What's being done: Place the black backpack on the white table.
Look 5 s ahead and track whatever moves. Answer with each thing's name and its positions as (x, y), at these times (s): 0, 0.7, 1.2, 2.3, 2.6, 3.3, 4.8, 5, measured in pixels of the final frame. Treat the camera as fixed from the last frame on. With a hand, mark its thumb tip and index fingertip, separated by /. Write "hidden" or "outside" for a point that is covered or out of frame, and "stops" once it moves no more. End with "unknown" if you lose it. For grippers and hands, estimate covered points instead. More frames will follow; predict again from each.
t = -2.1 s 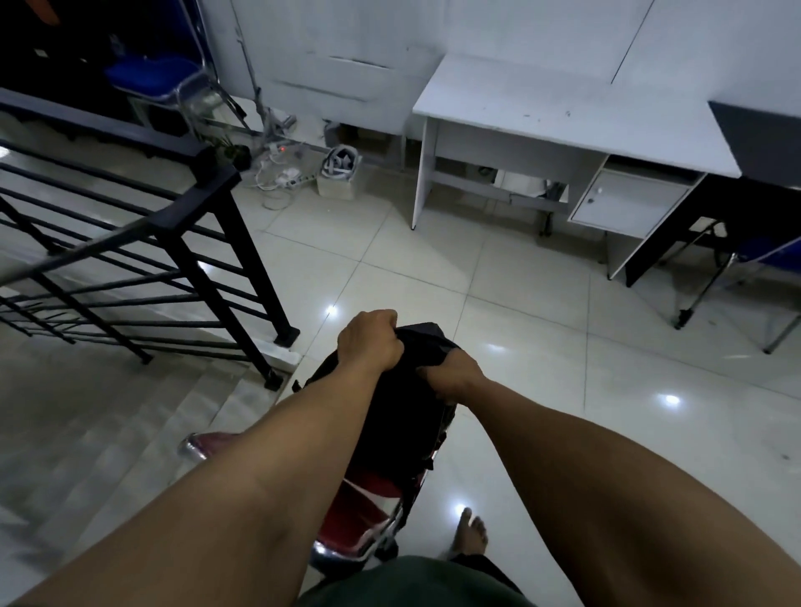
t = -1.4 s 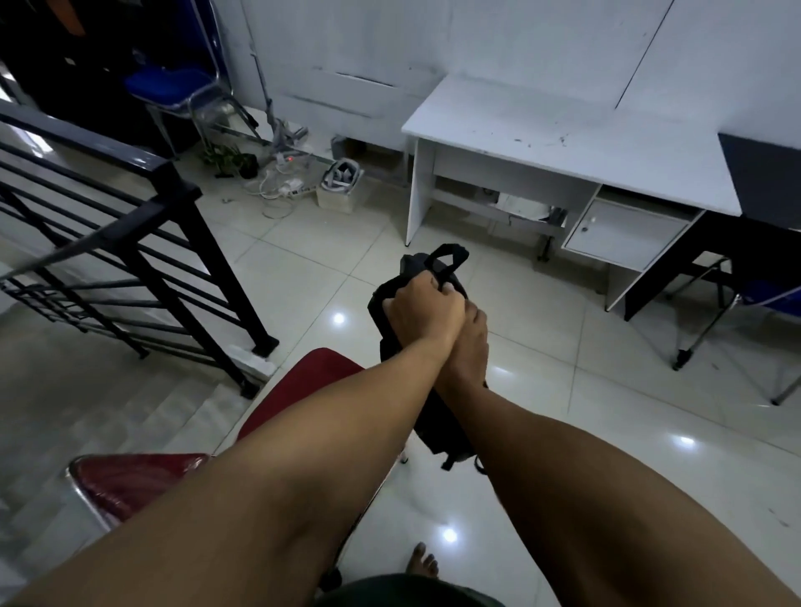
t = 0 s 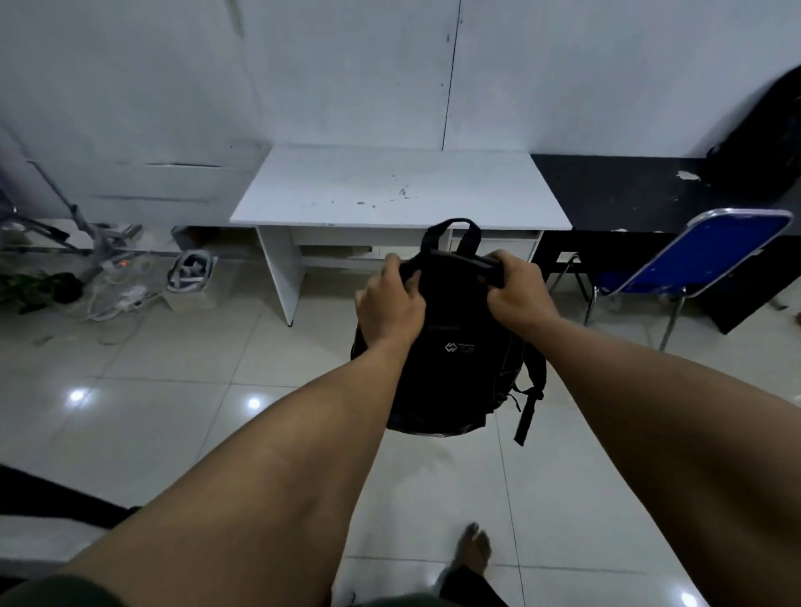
black backpack: (448, 340) (493, 252) (517, 228) (527, 157) (521, 152) (511, 151) (494, 147) (494, 147)
left hand: (411, 274)/(402, 273) (507, 154)/(501, 156) (534, 116)/(528, 116) (554, 53)/(551, 52) (540, 49)/(536, 49) (518, 45)/(514, 47) (520, 72)/(521, 72) (513, 123)/(511, 128)
right hand: (497, 289)/(481, 267) (578, 165)/(566, 152) (594, 131)/(584, 119) (601, 63)/(592, 54) (583, 59)/(576, 51) (552, 54)/(548, 49) (524, 83)/(522, 85) (515, 132)/(515, 137)

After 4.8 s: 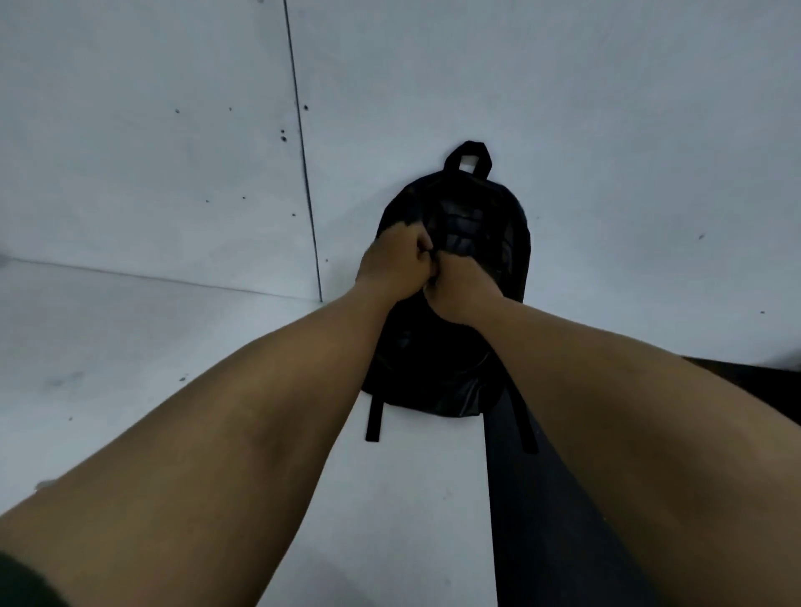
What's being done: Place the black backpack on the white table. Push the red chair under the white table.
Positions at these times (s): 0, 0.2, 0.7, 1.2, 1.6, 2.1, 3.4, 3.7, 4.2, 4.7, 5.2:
left hand: (422, 256)/(428, 251) (395, 370)/(395, 371) outside outside outside outside unknown
right hand: (431, 280)/(432, 276) (397, 389)/(406, 385) outside outside outside outside unknown

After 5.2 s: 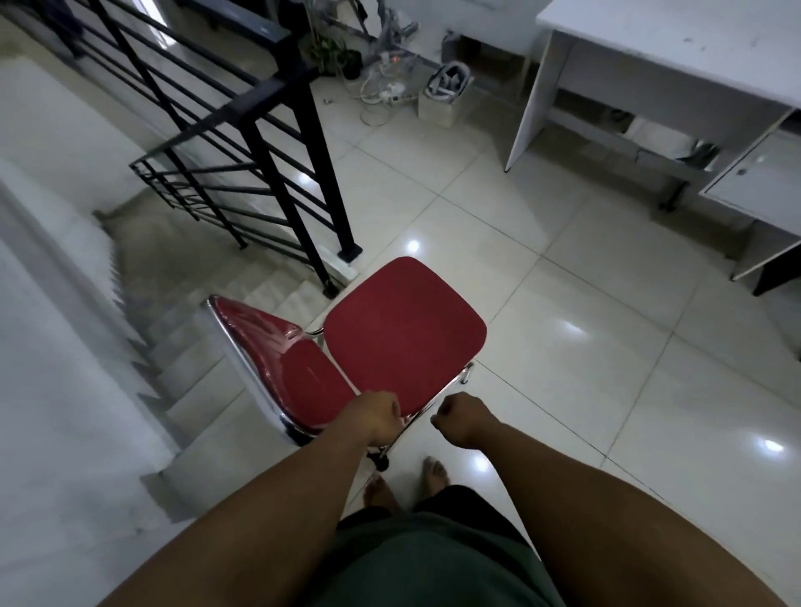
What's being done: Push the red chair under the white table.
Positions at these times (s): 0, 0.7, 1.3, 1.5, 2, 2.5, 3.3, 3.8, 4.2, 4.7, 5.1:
red chair with chrome frame: (373, 348) (373, 348) (373, 348) (373, 348) (388, 338) (389, 343) (404, 332) (423, 323) (443, 315) (456, 310) (461, 306)
left hand: (400, 417)/(397, 415) (337, 375)/(336, 374) (281, 335)/(280, 336) (284, 334)/(285, 337) (233, 375)/(268, 355) (235, 348)/(263, 338) (260, 312)/(292, 315) (295, 300)/(326, 305) (332, 292)/(362, 298) (359, 286)/(389, 289) (371, 285)/(403, 283)
right hand: (438, 414)/(443, 424) (382, 377)/(388, 388) (310, 378)/(314, 388) (311, 377)/(314, 386) (280, 336)/(275, 373) (270, 387)/(278, 380) (286, 354)/(310, 348) (325, 341)/(344, 338) (371, 334)/(386, 332) (397, 325)/(412, 322) (408, 316)/(424, 311)

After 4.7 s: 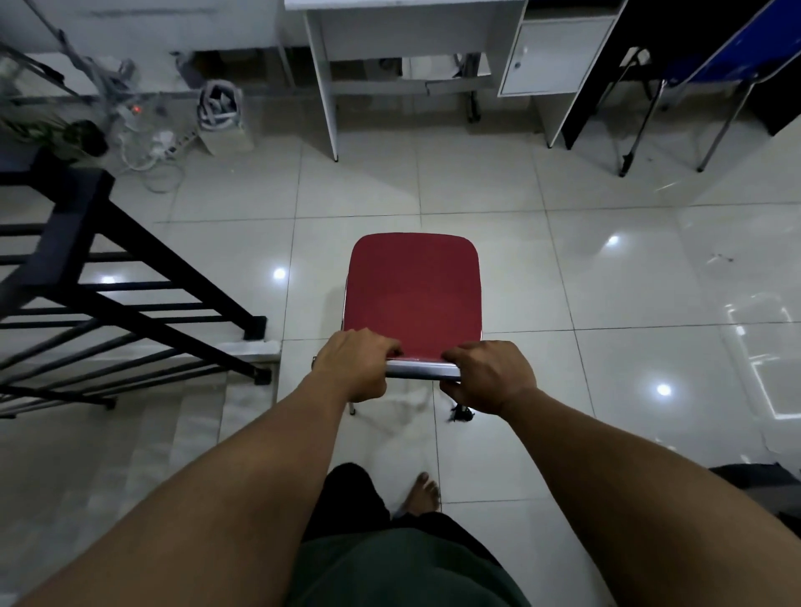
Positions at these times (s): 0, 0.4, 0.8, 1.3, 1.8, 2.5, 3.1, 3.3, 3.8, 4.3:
red chair with chrome frame: (412, 312) (414, 301) (418, 289) (427, 266) (432, 222) (434, 162) (446, 117) (451, 101) (447, 60) (438, 24)
left hand: (375, 373)/(400, 352) (384, 362)/(406, 336) (388, 342)/(411, 319) (398, 311)/(422, 291) (416, 253)/(436, 238) (427, 180)/(443, 171) (436, 126)/(450, 112) (440, 110)/(456, 98) (443, 64)/(456, 57) (438, 30)/(447, 23)
right hand: (444, 380)/(447, 365) (445, 365)/(446, 346) (451, 344)/(451, 328) (471, 305)/(470, 303) (491, 254)/(485, 249) (496, 181)/(484, 179) (491, 131)/(481, 128) (499, 113)/(490, 111) (496, 66)/(486, 65) (488, 31)/(478, 30)

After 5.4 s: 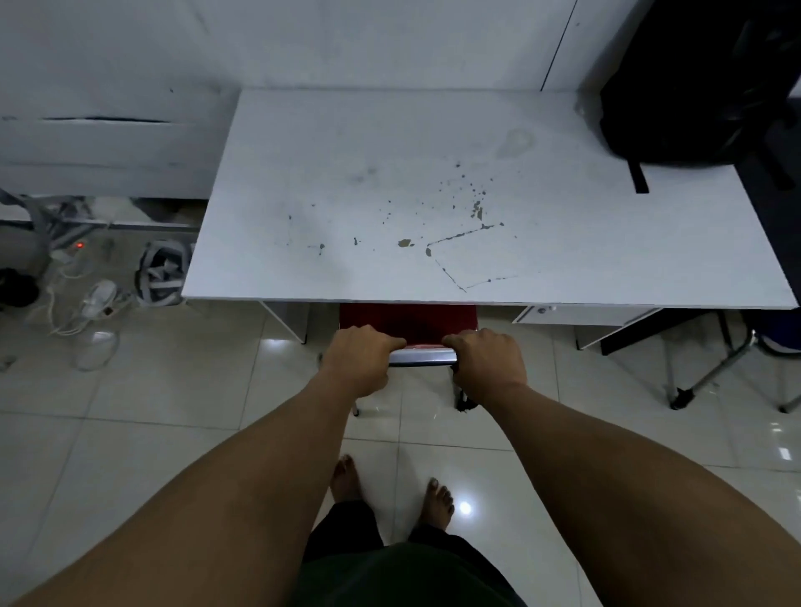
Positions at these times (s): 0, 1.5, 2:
left hand: (388, 361)/(408, 339) (372, 329)/(394, 307) (364, 320)/(366, 315)
right hand: (460, 362)/(446, 344) (451, 330)/(430, 320) (444, 309)/(446, 299)

